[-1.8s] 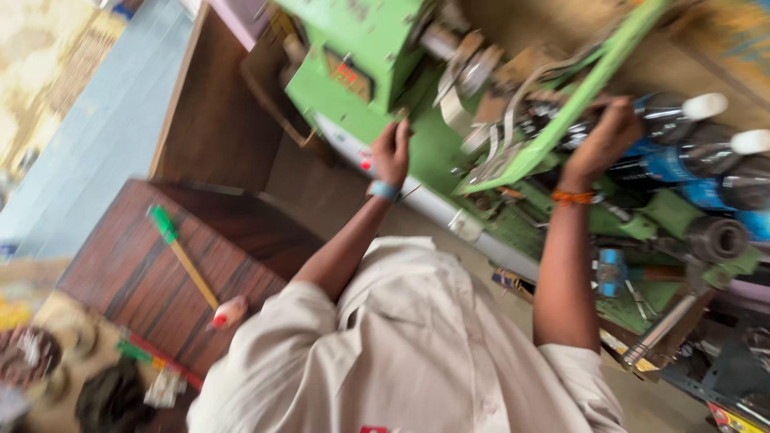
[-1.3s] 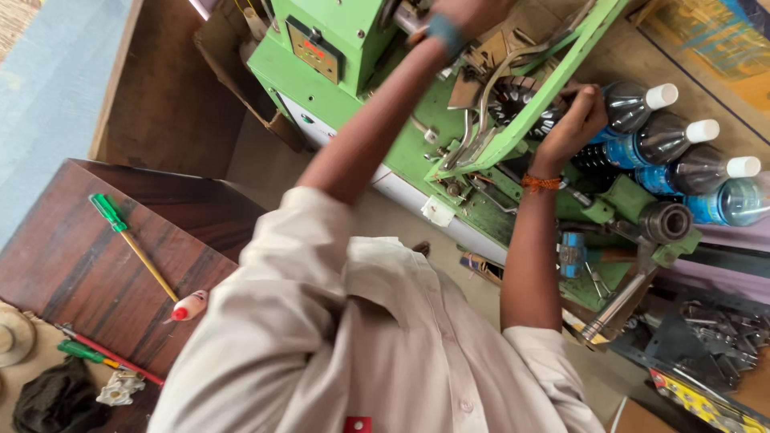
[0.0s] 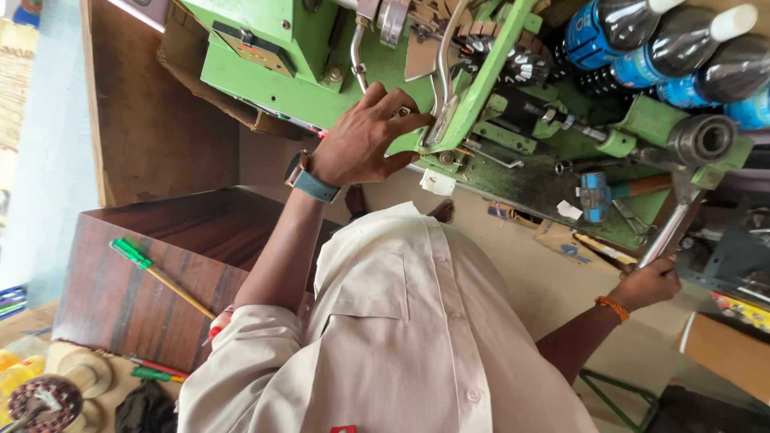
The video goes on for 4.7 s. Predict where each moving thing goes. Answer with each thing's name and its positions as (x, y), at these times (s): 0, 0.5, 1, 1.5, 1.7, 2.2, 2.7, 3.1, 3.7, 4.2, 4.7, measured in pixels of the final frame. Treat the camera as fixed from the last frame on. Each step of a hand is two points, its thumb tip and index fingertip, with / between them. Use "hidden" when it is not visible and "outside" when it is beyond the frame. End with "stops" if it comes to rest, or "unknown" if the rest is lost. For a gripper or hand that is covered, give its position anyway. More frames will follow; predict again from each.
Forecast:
round slotted motor stator: (505, 54) (505, 54) (505, 54) (522, 57) (535, 60) (552, 56) (552, 49) (575, 39) (564, 30) (530, 30) (514, 45)
chrome ratchet lever handle: (664, 237) (726, 238) (719, 234) stops
left hand: (410, 162)/(430, 121) (403, 161)/(420, 122) (405, 150)/(418, 117) (418, 145)/(426, 110) (391, 116)/(386, 95) (517, 67)/(503, 24) (527, 55)/(501, 5) (534, 47)/(523, 7) (520, 44)/(517, 32) (453, 50)/(465, 29) (360, 66)/(416, 31)
right hand: (675, 256)/(652, 258) (764, 294)/(745, 292) unknown

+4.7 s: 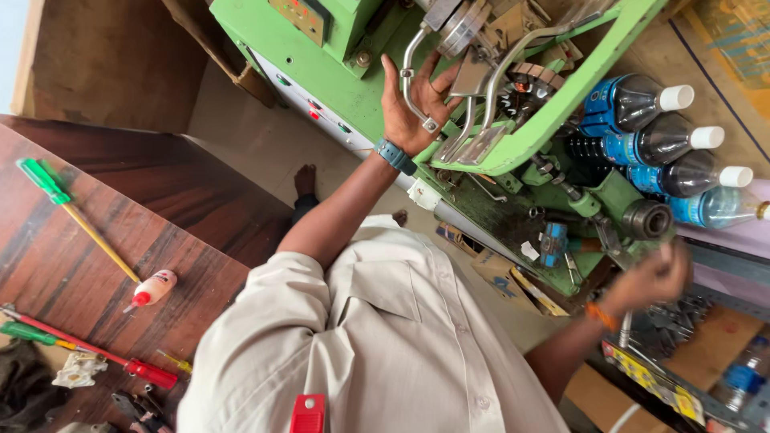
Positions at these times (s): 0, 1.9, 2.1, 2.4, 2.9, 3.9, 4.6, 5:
round slotted motor stator: (529, 93) (550, 93) (545, 91) (542, 92) (546, 81) (547, 77) (540, 76) (521, 83)
bent metal winding arm: (405, 72) hidden hidden (414, 57) stops
right hand: (663, 245)/(659, 238) (528, 102)/(541, 66) (526, 101)/(540, 66) (530, 104)/(540, 67) (526, 81)/(537, 67) (536, 82)/(541, 67) (528, 76)/(539, 65) (539, 83)/(540, 68)

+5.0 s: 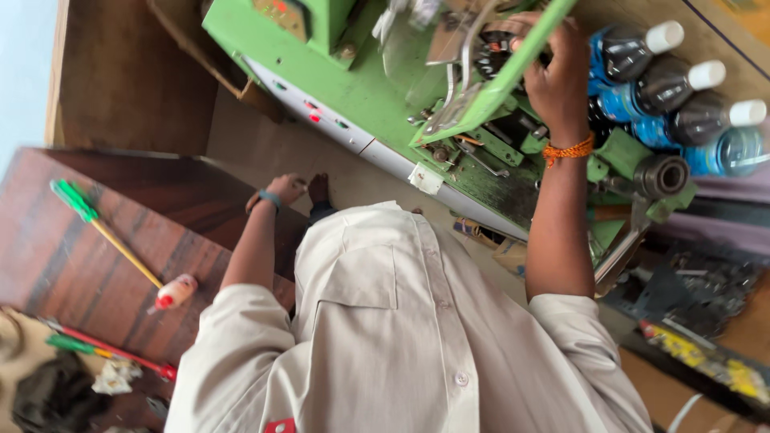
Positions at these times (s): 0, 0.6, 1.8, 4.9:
round slotted motor stator: (508, 54) (512, 61) (489, 51) hidden
left hand: (314, 185)/(314, 177) (290, 197)/(289, 189) (281, 243)/(280, 237) (221, 245)/(178, 245)
right hand: (521, 47)/(520, 31) (563, 34)/(536, 35) (525, 13)/(510, 28) unknown

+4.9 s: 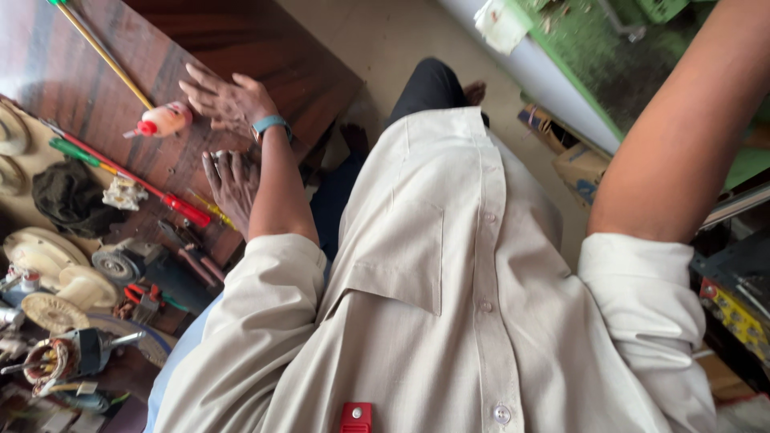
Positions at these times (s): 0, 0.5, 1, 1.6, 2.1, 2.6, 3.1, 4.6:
left hand: (232, 76)/(179, 65) (232, 72)/(174, 59) (96, 129)/(103, 107) (68, 113)/(72, 108) (191, 76)/(142, 73) (238, 69)/(177, 54) (239, 69)/(182, 55) (234, 63)/(170, 49)

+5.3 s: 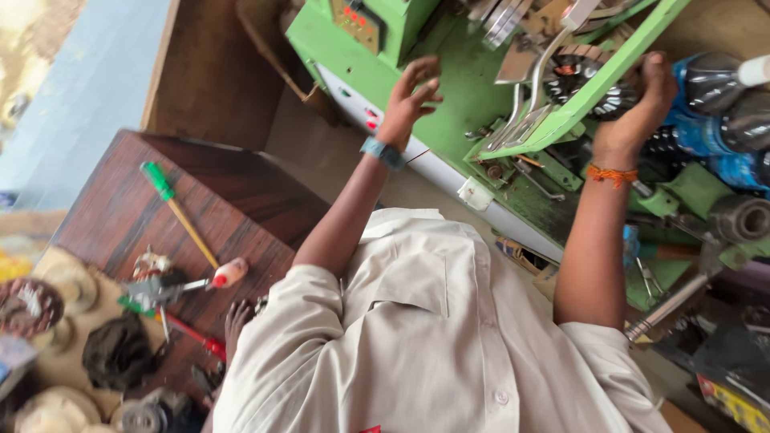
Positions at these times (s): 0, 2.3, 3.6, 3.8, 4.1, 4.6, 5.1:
round slotted motor stator: (586, 81) (595, 97) (606, 91) (603, 92) (603, 93) (608, 89) (616, 94)
left hand: (434, 87)/(432, 62) (460, 167)/(489, 126) (562, 108)/(570, 75) (581, 97)/(575, 47) (587, 93)/(572, 44) (585, 91)/(579, 52) (586, 106)/(586, 77)

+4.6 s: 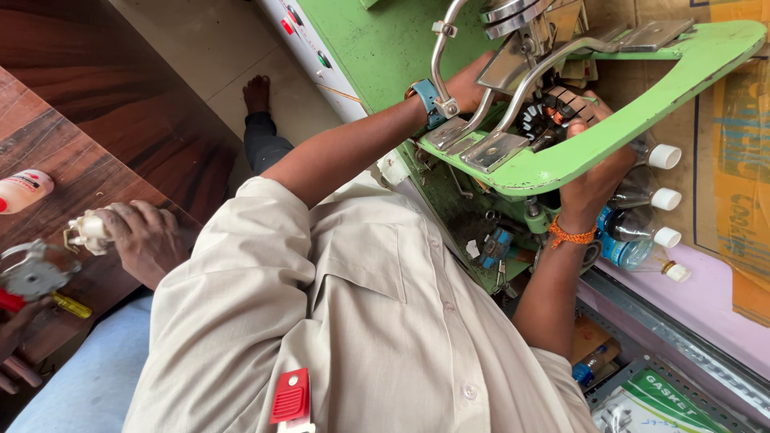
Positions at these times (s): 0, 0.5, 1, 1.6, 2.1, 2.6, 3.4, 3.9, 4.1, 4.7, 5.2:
round slotted motor stator: (555, 117) (558, 124) (565, 121) (565, 115) (563, 109) (563, 94) (556, 103) stops
chrome ratchet lever handle: hidden hidden hidden hidden hidden hidden (536, 318) (520, 310) (516, 308) (516, 308) (512, 292)
left hand: (521, 92)/(530, 47) (514, 106)/(525, 77) (533, 112)/(549, 41) (520, 100)/(528, 87) (515, 89)/(510, 76) (509, 69)/(508, 61) outside outside outside outside outside
right hand: (575, 122)/(585, 100) (575, 127)/(589, 107) (579, 142)/(592, 106) (590, 123)/(596, 98) (584, 118)/(590, 92) (582, 106)/(594, 75) (606, 195)/(603, 180) (523, 315)/(510, 309) (505, 321)/(494, 314) (496, 325)/(490, 319) (485, 300)/(482, 296)

